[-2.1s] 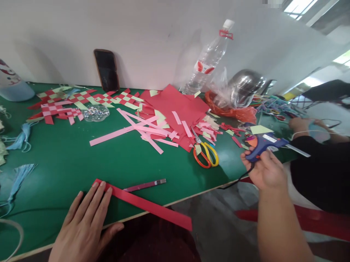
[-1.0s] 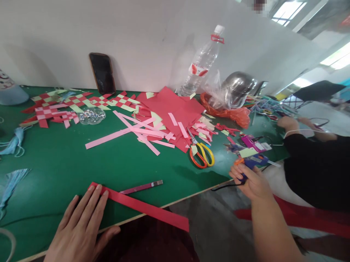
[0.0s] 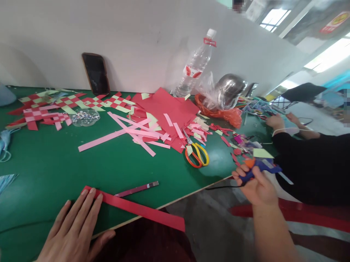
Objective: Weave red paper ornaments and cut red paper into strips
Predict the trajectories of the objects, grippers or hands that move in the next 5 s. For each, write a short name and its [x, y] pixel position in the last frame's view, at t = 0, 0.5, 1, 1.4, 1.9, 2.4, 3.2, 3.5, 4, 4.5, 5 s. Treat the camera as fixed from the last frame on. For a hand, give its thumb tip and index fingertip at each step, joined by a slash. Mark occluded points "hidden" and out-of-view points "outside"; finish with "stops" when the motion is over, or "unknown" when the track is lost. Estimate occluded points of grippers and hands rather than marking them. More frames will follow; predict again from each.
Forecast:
blue hot glue gun: [261, 167] [231, 153] [219, 157] [182, 162] stops
slim maroon craft knife: [137, 189] [137, 189] [137, 189] [137, 189] [133, 188] [132, 188] [128, 189] [126, 188] [124, 189] stops
left hand: [111, 232]/[101, 196] [113, 232]/[101, 196] [114, 230]/[103, 194] [115, 223]/[103, 192] [117, 224]/[102, 192] stops
right hand: [252, 165]/[249, 170] [226, 161]/[228, 155] [226, 164]/[225, 154] [155, 190]/[143, 181] [143, 186]/[133, 184] [140, 187]/[128, 187] [143, 185]/[128, 187] [142, 185]/[126, 187] [138, 185]/[123, 187] stops

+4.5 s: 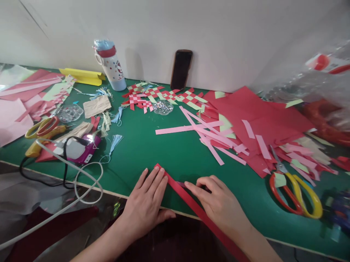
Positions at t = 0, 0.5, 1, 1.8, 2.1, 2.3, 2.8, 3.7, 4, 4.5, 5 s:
folded red paper strip: [199, 211] [199, 210] [199, 210] [198, 210] [197, 209] [198, 209] [198, 210] [194, 206] stops
right hand: [200, 189]/[185, 183] [201, 189]/[186, 183] [200, 188]/[185, 183] [199, 189]/[184, 183] [198, 188]/[184, 183] [199, 189]/[184, 183] [198, 188]/[183, 182] [195, 189]/[182, 182] stops

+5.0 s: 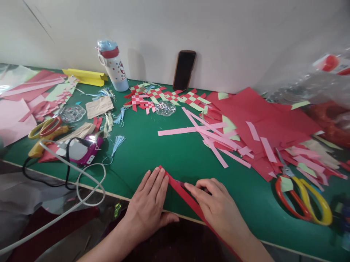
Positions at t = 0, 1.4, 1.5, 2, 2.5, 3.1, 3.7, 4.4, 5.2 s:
folded red paper strip: [197, 210] [195, 206] [195, 206] [194, 205] [193, 204] [189, 200] [190, 201] [188, 199] [186, 197]
slim maroon craft knife: [183, 184] [180, 181] [179, 181] [180, 181] [180, 181] [177, 180] [178, 179] [175, 177] [174, 176]
right hand: [197, 191]/[185, 184] [193, 187]/[182, 180] [194, 187]/[181, 180] [194, 187]/[182, 180] [194, 187]/[182, 180] [191, 185]/[179, 179] [191, 184]/[179, 178] [189, 182]/[177, 176] [187, 181]/[176, 175]

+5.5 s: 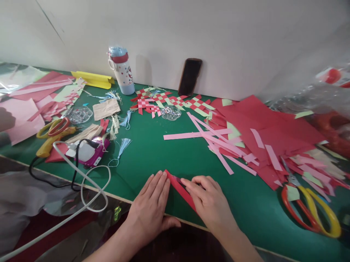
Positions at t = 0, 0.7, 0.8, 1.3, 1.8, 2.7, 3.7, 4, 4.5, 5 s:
folded red paper strip: [192, 204] [192, 204] [191, 202] [190, 202] [190, 202] [191, 203] [204, 222] [192, 212] [200, 209] [206, 206]
slim maroon craft knife: [179, 180] [179, 180] [178, 179] [178, 179] [178, 178] [178, 177] [215, 170] stops
left hand: [181, 223]/[170, 180] [181, 223]/[170, 180] [180, 222]/[170, 179] [180, 221]/[169, 180] [181, 224]/[170, 180] [182, 227]/[169, 180] [179, 216]/[173, 181] [176, 210]/[173, 182] [176, 196]/[175, 172] [209, 192]/[196, 173]
right hand: [192, 186]/[181, 180] [192, 185]/[181, 179] [191, 185]/[181, 178] [190, 184]/[180, 178] [189, 183]/[179, 177] [189, 182]/[180, 175] [217, 192]/[207, 179] [204, 230]/[195, 212] [230, 231]/[215, 215] [207, 209]/[196, 195]

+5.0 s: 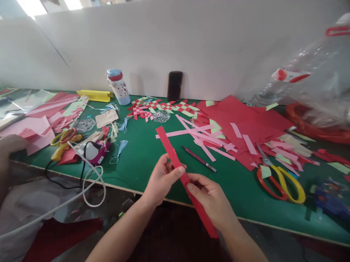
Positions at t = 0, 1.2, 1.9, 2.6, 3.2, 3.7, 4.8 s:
folded red paper strip: [186, 180] [165, 169] [166, 165] [161, 164] stops
slim maroon craft knife: [200, 159] [200, 159] [200, 159] [200, 159] [200, 159] [200, 159] [219, 196]
left hand: [185, 166]/[179, 158] [146, 143]/[132, 135] [177, 183]/[182, 173] [180, 180]/[185, 178] [180, 195]/[178, 179] [178, 198]/[177, 179] [178, 186]/[180, 178]
right hand: [186, 182]/[181, 176] [196, 195]/[191, 187] [196, 187]/[192, 179] [190, 183]/[189, 172] [195, 185]/[189, 176] [199, 185]/[195, 183] [214, 192]/[210, 185]

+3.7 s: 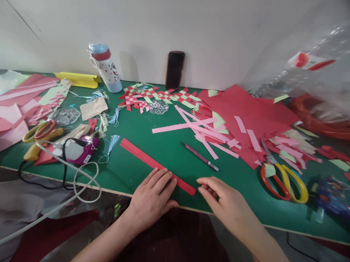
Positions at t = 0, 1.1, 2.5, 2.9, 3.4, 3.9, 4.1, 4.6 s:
slim maroon craft knife: [201, 156] [223, 200] [198, 195] [213, 187] [210, 208] [197, 211] [196, 211] [210, 200]
left hand: [178, 202]/[176, 180] [177, 188]/[179, 179] [174, 184]/[179, 179] [178, 180]/[179, 180] stops
right hand: [200, 188]/[195, 184] [217, 196]/[212, 187] [198, 192]/[192, 192] [206, 189]/[204, 180] [204, 207]/[202, 196] [205, 203]/[191, 191] [202, 204]/[191, 193] [219, 205]/[211, 192]

